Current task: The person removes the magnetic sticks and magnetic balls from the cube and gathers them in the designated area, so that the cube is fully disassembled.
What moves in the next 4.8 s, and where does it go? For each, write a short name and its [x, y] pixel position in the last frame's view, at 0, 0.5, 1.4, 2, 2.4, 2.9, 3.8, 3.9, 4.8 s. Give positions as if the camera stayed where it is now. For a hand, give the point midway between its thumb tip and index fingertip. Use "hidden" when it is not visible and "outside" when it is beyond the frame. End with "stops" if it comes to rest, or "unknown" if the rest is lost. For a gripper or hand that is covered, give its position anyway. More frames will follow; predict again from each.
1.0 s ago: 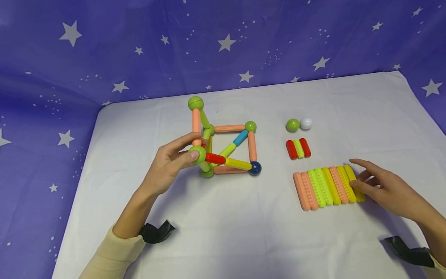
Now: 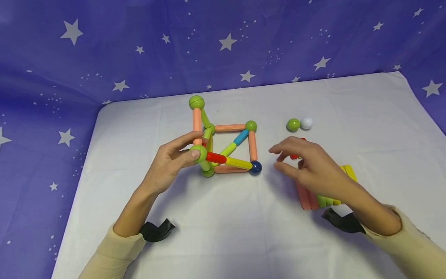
short red magnetic stick: [217, 158] [217, 158] [218, 157] [221, 146] [225, 139] [253, 144] [296, 149] [302, 149] [313, 145]
right hand: [273, 162] [215, 163] [209, 158] [214, 148] [220, 139] [247, 145] [292, 151] [298, 151] [310, 145]

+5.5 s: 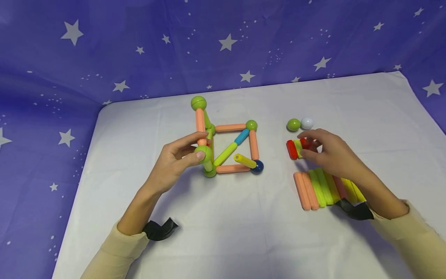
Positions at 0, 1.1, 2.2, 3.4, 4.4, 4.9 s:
long yellow magnetic stick: [245, 161] [244, 156] [277, 155] [366, 181] stops
right hand: [298, 147] [243, 163] [275, 152] [360, 175] [312, 169] [257, 169]

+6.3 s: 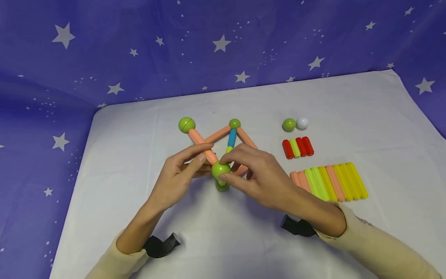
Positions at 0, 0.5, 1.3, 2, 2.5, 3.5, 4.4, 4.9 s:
green magnetic ball: [222, 171] [218, 172] [234, 164] [257, 152] [257, 155] [260, 154] [286, 149] [306, 151]
short red magnetic stick: hidden hidden [218, 162] [238, 159] [238, 160] [239, 152] [265, 140] [288, 142]
long lime green magnetic stick: [222, 183] [225, 181] [229, 178] [250, 166] [250, 167] [252, 164] stops
long salmon pink magnetic stick: [203, 146] [199, 149] [207, 149] [224, 150] [224, 153] [217, 162] stops
left hand: [207, 150] [185, 131] [194, 140] [202, 149] [199, 153] stops
right hand: [218, 174] [216, 176] [228, 169] [250, 155] [249, 160] [254, 158] [278, 155] [298, 154]

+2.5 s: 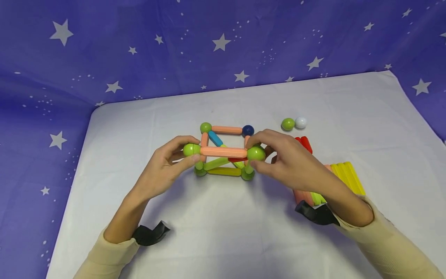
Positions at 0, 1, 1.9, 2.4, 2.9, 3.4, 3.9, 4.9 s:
green magnetic ball: [256, 154] [259, 153] [284, 149] [305, 151] [325, 142] [325, 144] [326, 145] [319, 123]
short red magnetic stick: [238, 160] [238, 151] [264, 139] [287, 141] [312, 135] [313, 140] [315, 146] [316, 146]
long salmon pink magnetic stick: [224, 152] [216, 162] [213, 162] stops
right hand: [249, 159] [254, 157] [277, 155] [297, 154] [317, 144] [317, 145] [317, 146] [315, 122]

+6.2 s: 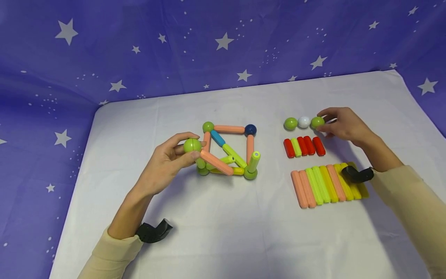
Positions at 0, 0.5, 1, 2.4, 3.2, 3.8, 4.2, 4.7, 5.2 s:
long lime green magnetic stick: [254, 162] [254, 162] [254, 162] [251, 162] [264, 166] [308, 164] [350, 166] [367, 174] [368, 181]
right hand: [317, 122] [317, 119] [321, 120] [248, 170] [260, 166] [302, 160] [344, 160] [360, 166] [360, 166]

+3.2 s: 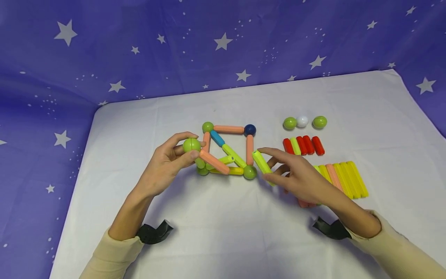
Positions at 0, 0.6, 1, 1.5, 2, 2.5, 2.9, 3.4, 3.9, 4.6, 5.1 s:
long lime green magnetic stick: [263, 165] [307, 163] [349, 165] [366, 173] [367, 180] [362, 178] stops
long salmon pink magnetic stick: [214, 162] [214, 161] [214, 161] [214, 161] [214, 161] [213, 161] [213, 161] [213, 162] [210, 169] [214, 169] [228, 171]
right hand: [260, 166] [302, 159] [343, 159] [358, 165] [359, 165] [331, 154] [254, 170] [221, 171] [211, 173] [211, 167] [225, 171]

